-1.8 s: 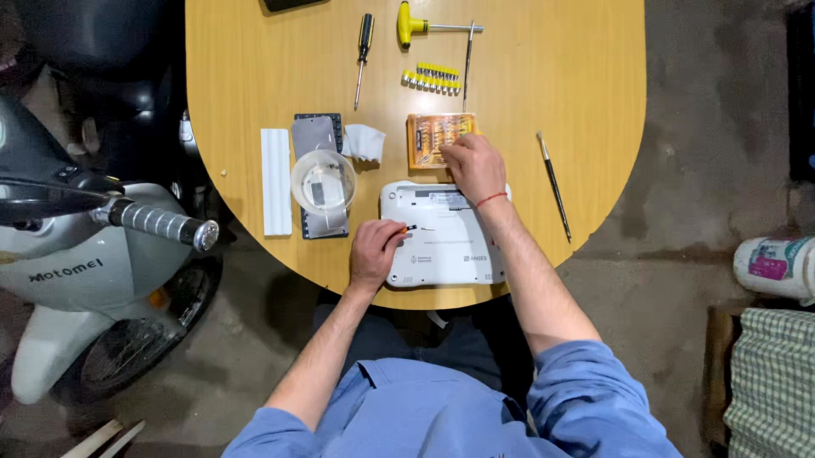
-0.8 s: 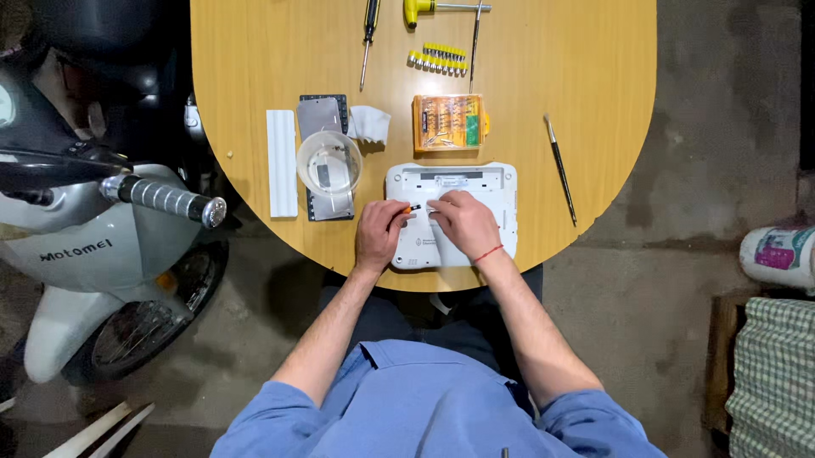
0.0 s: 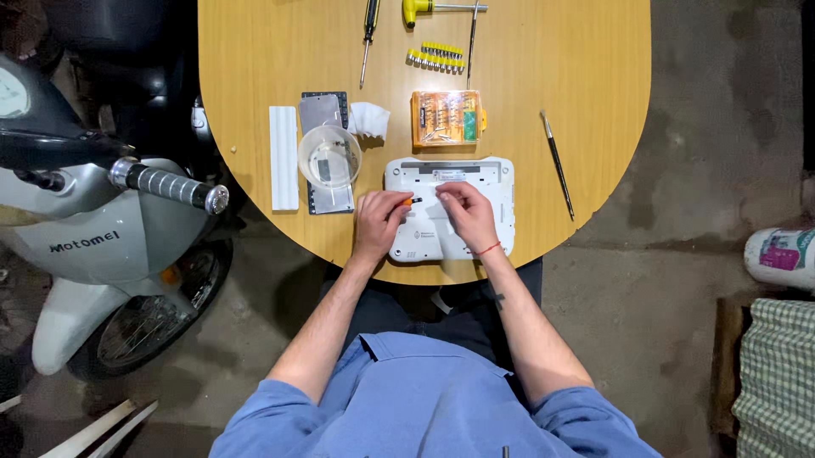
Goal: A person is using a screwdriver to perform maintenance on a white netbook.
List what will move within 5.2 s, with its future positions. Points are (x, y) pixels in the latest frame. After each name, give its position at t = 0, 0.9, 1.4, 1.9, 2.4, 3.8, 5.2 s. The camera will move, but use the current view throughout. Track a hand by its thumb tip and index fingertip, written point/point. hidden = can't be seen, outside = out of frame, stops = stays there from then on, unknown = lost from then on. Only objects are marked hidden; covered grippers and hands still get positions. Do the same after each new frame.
orange-handled screwdriver: (407, 201) (422, 209) (423, 216) (462, 195) (465, 195) (461, 198) (472, 189)
small metal screwdriver bit: (436, 193) (436, 207) (415, 186) (431, 179) (435, 191) stops
left hand: (409, 206)/(412, 194) (428, 213)/(431, 204) (421, 205)/(418, 194) (405, 199)/(401, 186) (367, 190)/(300, 132) (386, 203)/(387, 185) (377, 197)/(381, 185)
right hand: (443, 193)/(438, 184) (442, 202)/(441, 199) (448, 211)/(451, 191) (462, 204)/(467, 188) (480, 198)/(474, 186) (454, 201)/(468, 189) (476, 191)/(486, 182)

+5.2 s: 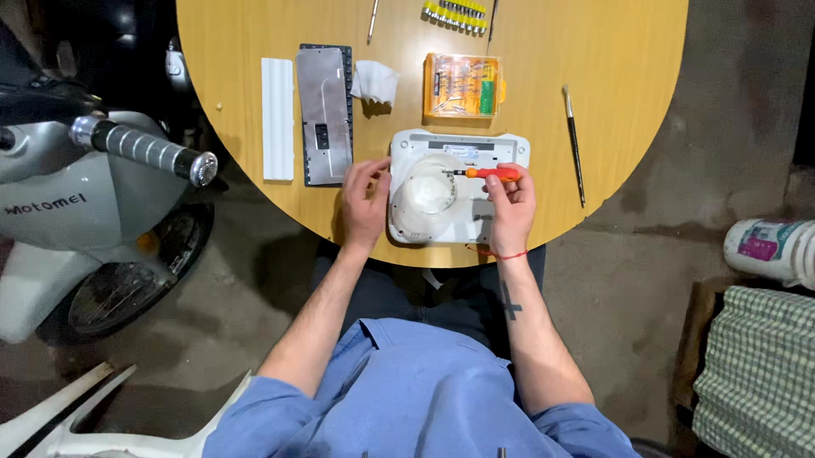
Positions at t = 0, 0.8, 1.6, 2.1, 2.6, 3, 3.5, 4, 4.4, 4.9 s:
orange-handled screwdriver: (486, 173) (491, 178) (491, 178) (493, 182) (489, 187) (491, 185) (491, 185) (493, 184) (501, 178) (507, 167)
clear plastic cup: (433, 188) (433, 188) (433, 188) (433, 188) (433, 188) (433, 188) (433, 188) (433, 188) (434, 188) (374, 147)
small metal screwdriver bit: (448, 172) (453, 181) (451, 178) (448, 180) (448, 180) (449, 179) (450, 179) (452, 180) (460, 173) (465, 162)
left hand: (384, 176)/(388, 162) (448, 187)/(451, 176) (446, 181)/(445, 178) (446, 183)/(445, 180) (445, 182)/(443, 181) (445, 181)/(446, 180) (447, 182)/(448, 181) (449, 185)/(449, 171) (421, 178)/(410, 159) (347, 153)/(348, 141)
right hand: (492, 176)/(503, 166) (498, 179)/(504, 167) (498, 181)/(509, 168) (494, 186)/(512, 171) (490, 189)/(506, 184) (486, 187)/(506, 178) (496, 183)/(502, 188) (502, 179)/(503, 187) (510, 175)/(513, 179) (514, 164)/(519, 166)

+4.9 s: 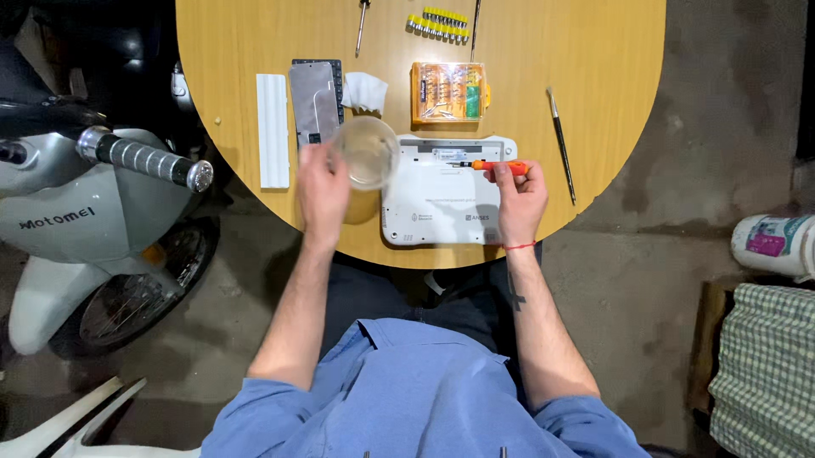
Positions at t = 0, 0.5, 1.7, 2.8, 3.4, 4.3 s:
orange-handled screwdriver: (493, 167) (482, 161) (511, 159) (487, 203) (460, 206) (433, 207)
clear plastic cup: (364, 153) (335, 142) stops
white netbook: (450, 191) (450, 191) (450, 184) (460, 167) stops
small metal screwdriver bit: (452, 164) (447, 160) (474, 161) (451, 208) (425, 212) (406, 212)
left hand: (339, 159)/(339, 149) (314, 153)/(303, 142) (427, 207)/(401, 154) (427, 238)/(410, 170) (422, 231)/(400, 169) (420, 233)/(401, 170)
right hand: (499, 163)/(504, 165) (483, 158)/(493, 157) (522, 155)/(523, 151) (497, 199)/(497, 193) (465, 205)/(469, 195) (428, 210)/(437, 197)

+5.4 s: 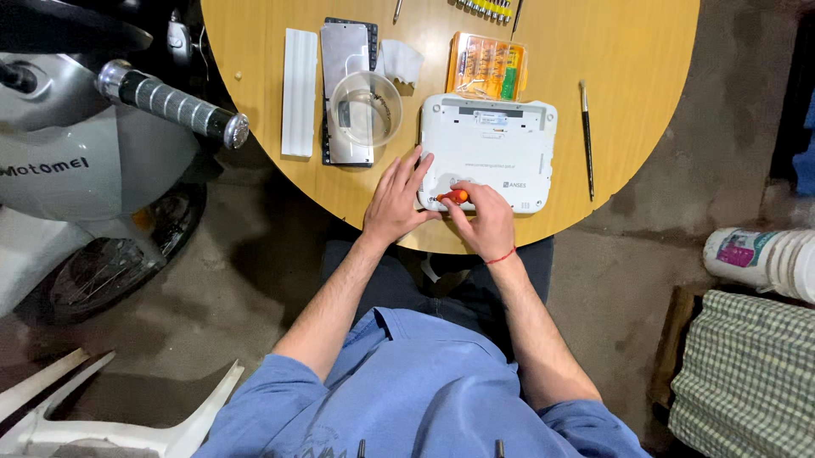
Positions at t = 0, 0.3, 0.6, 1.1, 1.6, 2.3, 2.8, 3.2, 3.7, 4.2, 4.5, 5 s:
orange-handled screwdriver: (453, 196) (451, 196) (447, 195) (445, 196) (443, 197) (446, 194) (449, 191) (433, 204) (437, 205) (440, 205) (442, 206) hidden
left hand: (446, 220)/(432, 155) (447, 221)/(432, 155) (446, 221)/(433, 156) (441, 220)/(431, 155) (441, 213)/(433, 154) (440, 210)/(431, 162) (455, 196)/(454, 191) (451, 202)/(458, 193) (448, 207)/(450, 203) (447, 204)/(454, 203) (452, 211)/(453, 201) (441, 199)/(451, 197)
right hand: (445, 200)/(451, 186) (444, 199)/(449, 186) (439, 201)/(440, 187) (441, 201)/(434, 182) (445, 200)/(433, 186) (436, 198)/(445, 186) (439, 203)/(452, 180) (498, 181)/(505, 170) stops

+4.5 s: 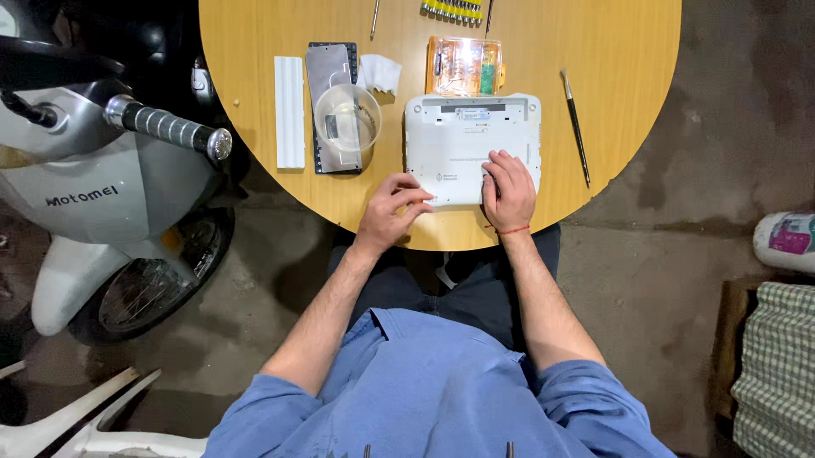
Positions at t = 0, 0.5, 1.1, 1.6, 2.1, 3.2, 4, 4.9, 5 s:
left hand: (432, 204)/(431, 194) (419, 193)/(428, 190) (426, 198)/(437, 196) (425, 192)/(439, 189) (432, 201)/(434, 194) (432, 201)/(433, 198) (422, 194)/(437, 193) stops

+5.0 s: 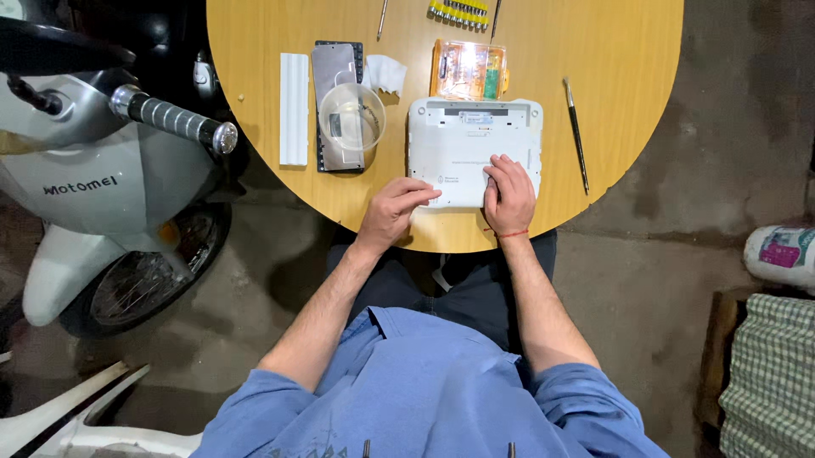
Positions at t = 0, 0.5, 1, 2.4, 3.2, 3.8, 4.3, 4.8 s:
left hand: (427, 197)/(438, 194) (427, 198)/(435, 194) (431, 204)/(435, 198) (425, 199)/(435, 192) (428, 203)/(435, 195) (422, 189)/(423, 180) (450, 198)/(454, 192) (386, 155)/(330, 93)
right hand: (493, 178)/(486, 168) (492, 179)/(486, 169) (492, 179)/(485, 168) (493, 179)/(485, 167) (492, 179)/(485, 168) (493, 179)/(486, 168) (430, 200)/(434, 177) (471, 164)/(472, 151)

